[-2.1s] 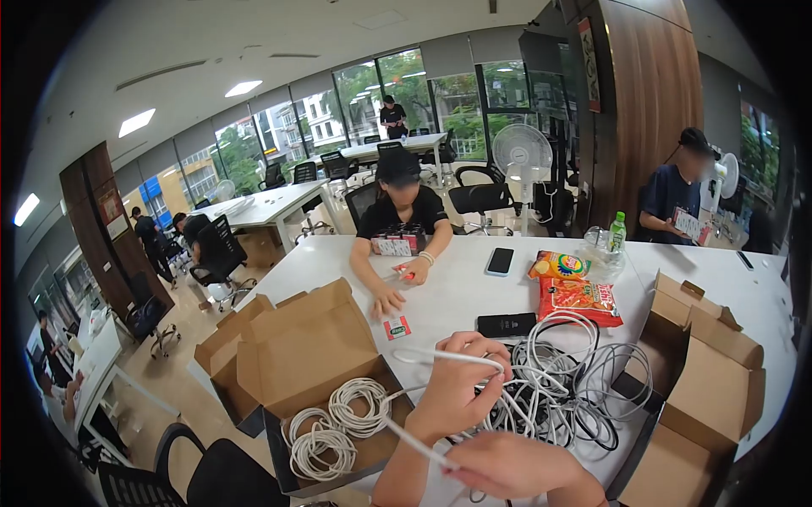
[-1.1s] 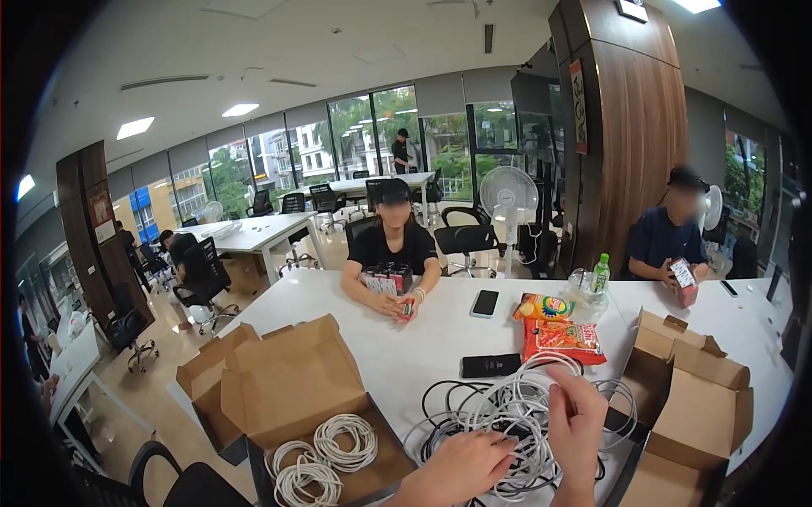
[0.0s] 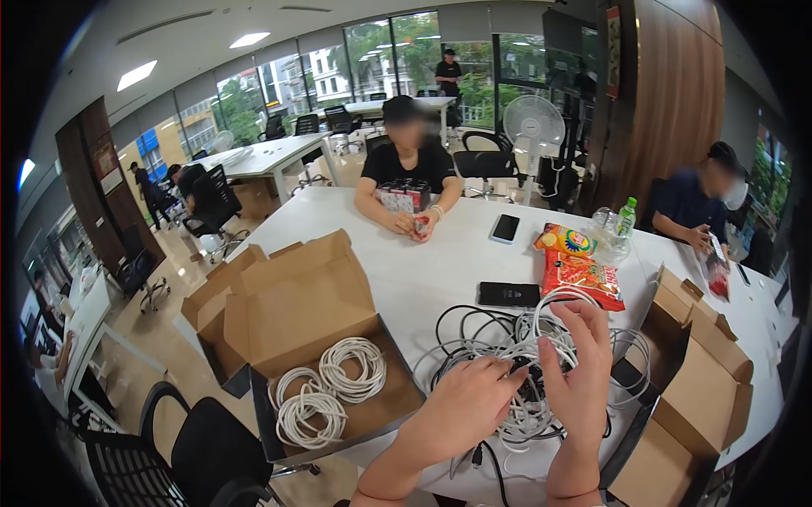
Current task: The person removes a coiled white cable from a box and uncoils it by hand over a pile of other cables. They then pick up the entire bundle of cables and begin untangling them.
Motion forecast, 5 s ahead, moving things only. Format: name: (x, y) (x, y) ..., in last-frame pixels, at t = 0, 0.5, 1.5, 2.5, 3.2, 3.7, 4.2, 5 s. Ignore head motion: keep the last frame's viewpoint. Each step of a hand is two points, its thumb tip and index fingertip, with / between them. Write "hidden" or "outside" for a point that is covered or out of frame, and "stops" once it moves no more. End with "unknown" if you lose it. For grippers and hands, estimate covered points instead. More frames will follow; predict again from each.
medium coil of white cable: (353, 368) (355, 367) (331, 325) (513, 344) (544, 399) (533, 391) (510, 338) (452, 295)
left hand: (509, 399)/(520, 373) (374, 407)/(367, 375) (335, 333)/(332, 324) (492, 336)/(489, 311) (521, 422)/(508, 371) (502, 354)/(501, 341) (463, 323)/(446, 293) (395, 289)/(412, 304)
right hand: (549, 342)/(561, 310) (550, 358)/(560, 327) (564, 364)/(572, 333) (530, 351)/(560, 299) (582, 342)/(563, 343) (529, 416)/(511, 408) (549, 329)/(520, 344) (561, 318)/(556, 303)

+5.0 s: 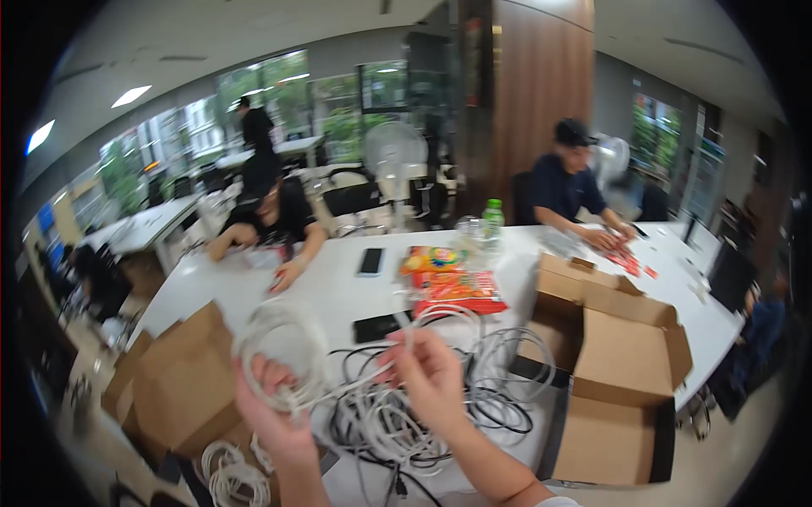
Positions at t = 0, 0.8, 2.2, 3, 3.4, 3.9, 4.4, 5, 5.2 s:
medium coil of white cable: (284, 355) (277, 350) (298, 353) (291, 355) (289, 362) (288, 370) (273, 368) (257, 365) (255, 367)
left hand: (239, 358)/(255, 370) (227, 353)/(243, 318) (272, 353)/(270, 323) (212, 363)/(248, 315) (288, 410)/(252, 318) (266, 408)/(247, 324) (230, 381)/(233, 331) (200, 352)/(226, 370) (200, 353)/(227, 363)
right hand: (399, 352)/(391, 338) (345, 414)/(360, 414) (344, 387)/(345, 388) (351, 371)/(347, 365) (361, 369)/(347, 360) (354, 387)/(354, 378) (351, 372)/(343, 368) (324, 405)/(314, 390) (323, 413)/(308, 383)

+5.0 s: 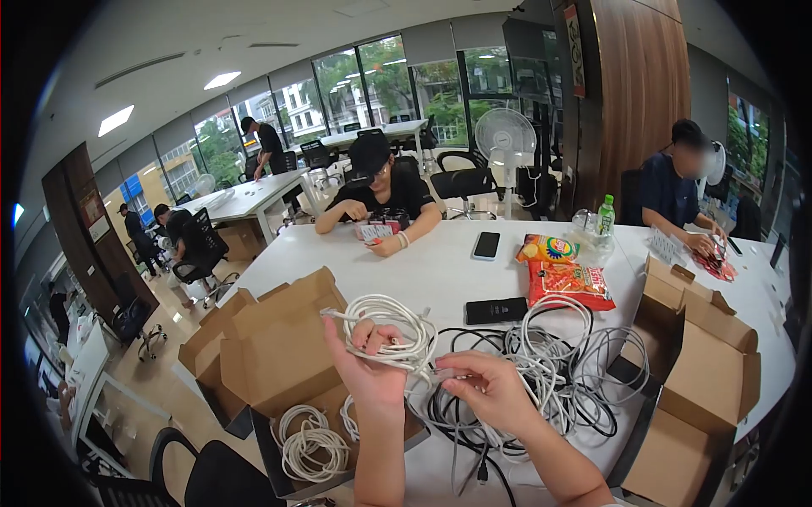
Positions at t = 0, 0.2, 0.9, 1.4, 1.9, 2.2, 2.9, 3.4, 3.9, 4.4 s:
medium coil of white cable: (387, 333) (386, 335) (396, 340) (424, 341) (426, 335) (417, 332) (438, 335) (444, 338) (453, 353) (446, 340)
left hand: (323, 315)/(351, 336) (325, 316)/(354, 329) (342, 311)/(372, 325) (362, 310)/(410, 299) (362, 313)/(404, 291) (341, 320)/(391, 291) (377, 319)/(401, 288) (409, 352)/(408, 283) (494, 370)/(488, 309) (452, 393)/(462, 335)
right hand: (449, 380)/(441, 364) (449, 387)/(442, 355) (455, 387)/(448, 369) (468, 364)/(474, 338) (462, 383)/(467, 352) (480, 347)/(464, 343) (495, 347)/(487, 343) (534, 342)/(527, 336) (535, 364)/(529, 358) (650, 305)/(638, 302)

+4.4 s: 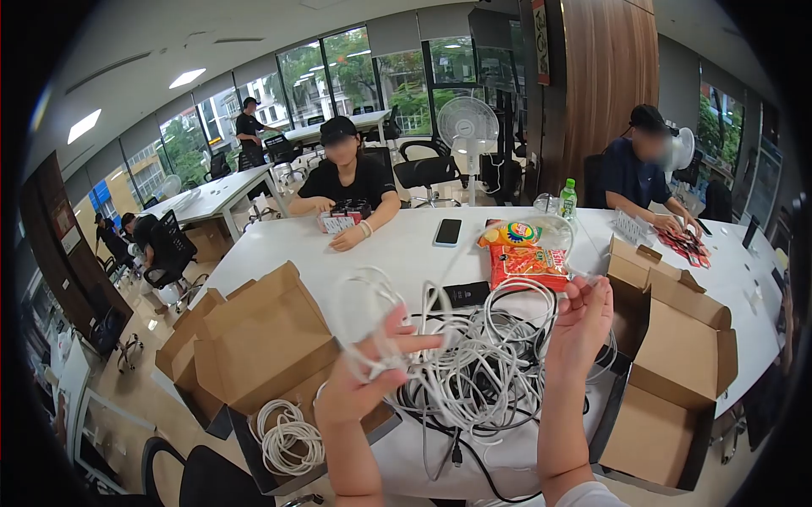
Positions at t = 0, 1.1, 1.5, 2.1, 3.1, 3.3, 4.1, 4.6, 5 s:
medium coil of white cable: (400, 323) (431, 327) (492, 299) (421, 352) (441, 359) (439, 370) (500, 362) (487, 346) (473, 359)
left hand: (407, 374)/(413, 317) (393, 321)/(399, 274) (347, 320)/(389, 336) (466, 400)/(467, 345) (394, 352)/(394, 332) (429, 344)/(431, 338) (466, 326)/(466, 318) (428, 318)/(423, 299) (480, 398)/(484, 346)
right hand: (607, 282)/(594, 280) (446, 348)/(445, 336) (598, 278)/(577, 282) (465, 361)/(475, 350) (553, 311)/(580, 264) (473, 371)/(462, 350) (662, 348)/(641, 321) (571, 304)/(588, 289) (490, 401)/(459, 340)

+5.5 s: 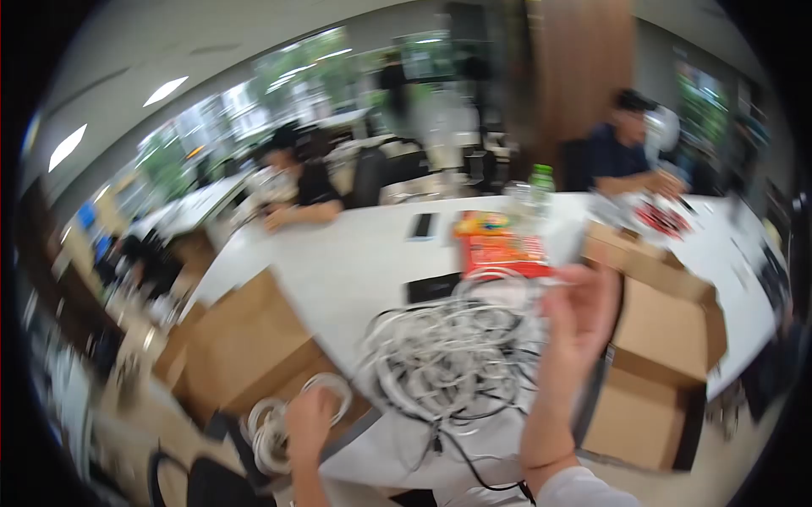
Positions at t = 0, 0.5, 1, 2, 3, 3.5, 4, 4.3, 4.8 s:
thin coil of white cable: (326, 398) (336, 362) (358, 294) (409, 287) (493, 293) (500, 291) (421, 279) (426, 290) (438, 310)

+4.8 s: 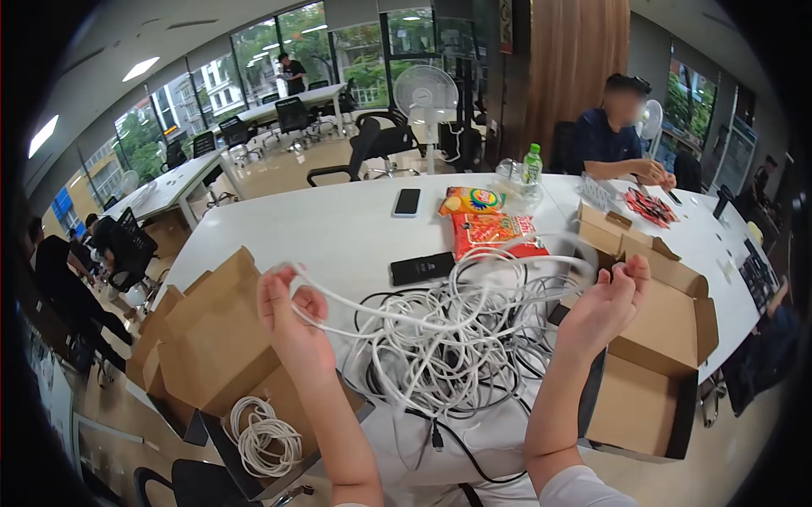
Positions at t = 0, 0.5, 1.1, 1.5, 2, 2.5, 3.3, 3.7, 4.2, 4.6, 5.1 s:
thin coil of white cable: (438, 298) (449, 320) (445, 319) (437, 338) (437, 338) (437, 338) hidden hidden hidden hidden hidden
thick coil of white cable: (269, 446) (269, 446) (269, 446) (269, 446) (269, 446) (261, 445) (409, 345) (500, 323) (461, 278) (454, 274) (468, 284)
left hand: (267, 276)/(279, 269) (394, 310)/(413, 312) (208, 324)/(223, 323) (313, 369)/(320, 339) (255, 455)/(240, 442) (251, 448)/(235, 437) (379, 343)/(366, 320) (489, 313)/(468, 275) (431, 271)/(421, 256) (428, 265)/(422, 254) (443, 283)/(432, 253)
right hand: (626, 269)/(636, 257) (568, 269)/(564, 230) (612, 240)/(602, 257) (606, 276)/(607, 262) (539, 328)/(532, 323) (416, 374)/(397, 373) (476, 328)/(457, 313) (486, 314)/(471, 282) (519, 255)/(516, 254) (533, 257)/(506, 249) (557, 254)/(504, 258)

